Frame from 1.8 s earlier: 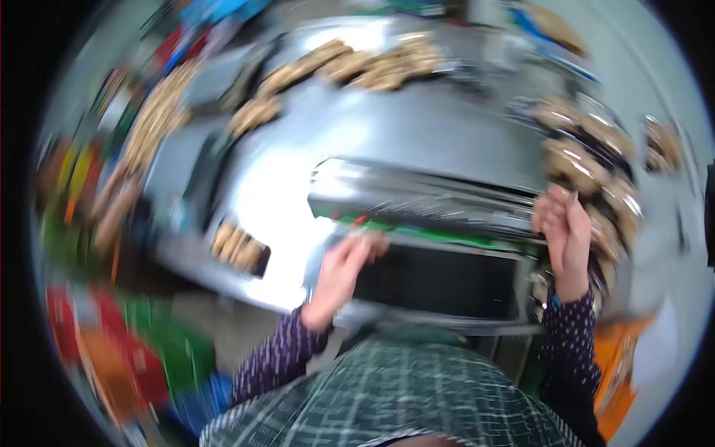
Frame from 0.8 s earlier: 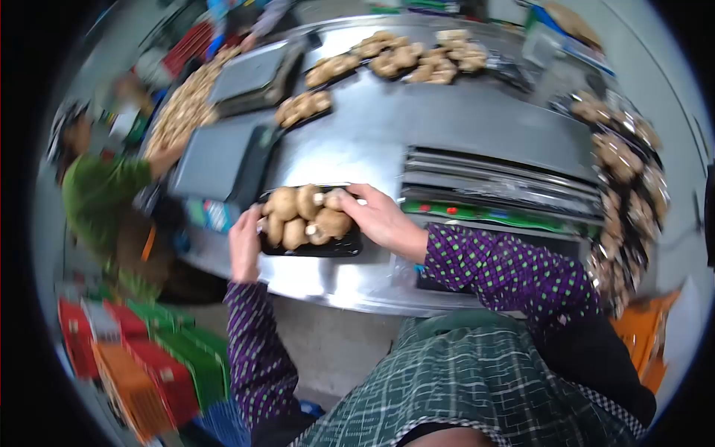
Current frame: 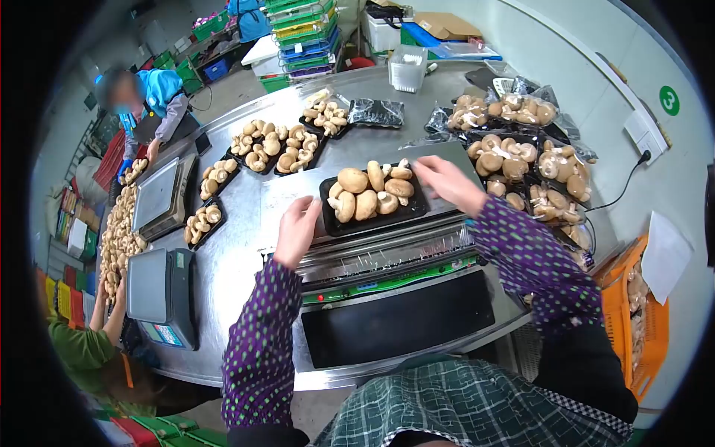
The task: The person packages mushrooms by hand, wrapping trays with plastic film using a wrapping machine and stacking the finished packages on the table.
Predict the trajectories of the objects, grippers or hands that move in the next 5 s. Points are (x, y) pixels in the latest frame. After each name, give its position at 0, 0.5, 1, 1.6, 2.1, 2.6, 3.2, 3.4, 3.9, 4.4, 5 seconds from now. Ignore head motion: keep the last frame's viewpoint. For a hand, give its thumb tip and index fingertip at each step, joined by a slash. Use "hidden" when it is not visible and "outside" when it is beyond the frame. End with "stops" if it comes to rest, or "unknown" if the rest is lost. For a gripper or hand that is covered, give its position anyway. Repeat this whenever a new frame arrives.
black tray of mushrooms: (372, 196) (371, 195) (369, 190) (412, 322) (397, 312) (408, 341) (461, 365) (460, 365) (409, 358) (407, 355) (408, 378)
clear plastic film sheet: hidden (390, 248) (367, 189) (411, 301) (397, 305) (408, 337) (460, 367) (458, 367) (406, 356) (403, 353) (408, 376)
left hand: (316, 205)/(312, 204) (316, 269)/(312, 286) (324, 172)/(324, 171) (344, 318)/(352, 304) (315, 325)/(316, 326) (295, 348)/(299, 360) (393, 372)/(390, 382) (409, 376)/(403, 389) (309, 352)/(314, 362) (330, 358)/(336, 362) (355, 387)/(360, 384)
right hand: (420, 165)/(421, 170) (464, 235)/(475, 246) (398, 153)/(401, 158) (461, 302)/(478, 288) (476, 296)/(473, 294) (497, 302)/(498, 307) (507, 337)/(505, 342) (508, 334)/(506, 339) (499, 325)/(497, 332) (486, 326)/(486, 333) (464, 358)/(461, 361)

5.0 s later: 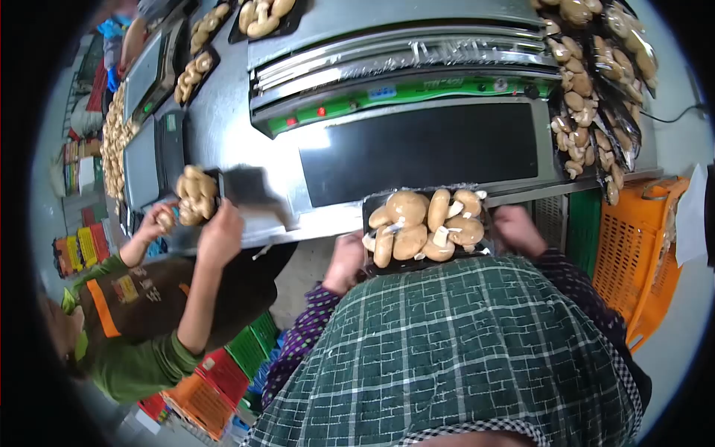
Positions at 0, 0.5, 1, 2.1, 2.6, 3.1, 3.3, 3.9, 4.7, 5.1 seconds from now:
black tray of mushrooms: (426, 228) (501, 297) (565, 255) hidden hidden hidden hidden hidden hidden hidden
black tray of mushrooms: (266, 16) (266, 16) (266, 16) (266, 16) (266, 16) outside outside outside outside outside
clear plastic film sheet: (426, 226) (502, 291) (566, 251) hidden hidden hidden hidden hidden hidden hidden
left hand: (362, 235)/(368, 231) (519, 273)/(528, 247) (546, 239)/(543, 253) (340, 223)/(344, 214) (227, 187)/(230, 179) (258, 8)/(218, 13) (288, 4)/(236, 2) (368, 8)/outside (396, 12)/outside outside
right hand: (494, 215)/(489, 217) (499, 267)/(483, 250) (597, 266)/(591, 236) (612, 99)/(597, 102) (332, 139)/(333, 143) outside outside outside outside outside

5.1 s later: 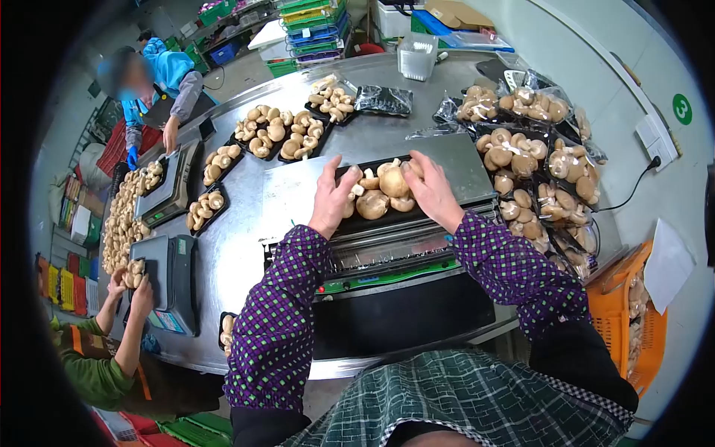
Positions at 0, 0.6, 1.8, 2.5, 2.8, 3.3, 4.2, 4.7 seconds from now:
black tray of mushrooms: (379, 191) (381, 192) (410, 290) (392, 304) (401, 371) (406, 397) hidden hidden
clear plastic film sheet: hidden (391, 250) (405, 268) (399, 301) (410, 367) (414, 397) hidden hidden
left hand: (350, 167)/(339, 157) (315, 256)/(300, 271) (333, 277)/(337, 275) (307, 320)/(314, 325) (307, 368)/(312, 374) (408, 379)/(415, 374) (375, 328)/(386, 326) (214, 342)/(210, 341)
right hand: (407, 166)/(415, 151) (465, 228)/(483, 233) (463, 240)/(461, 236) (472, 281)/(469, 285) (490, 316)/(488, 324) (427, 373)/(415, 375) (553, 184)/(524, 176) (245, 318)/(257, 311)

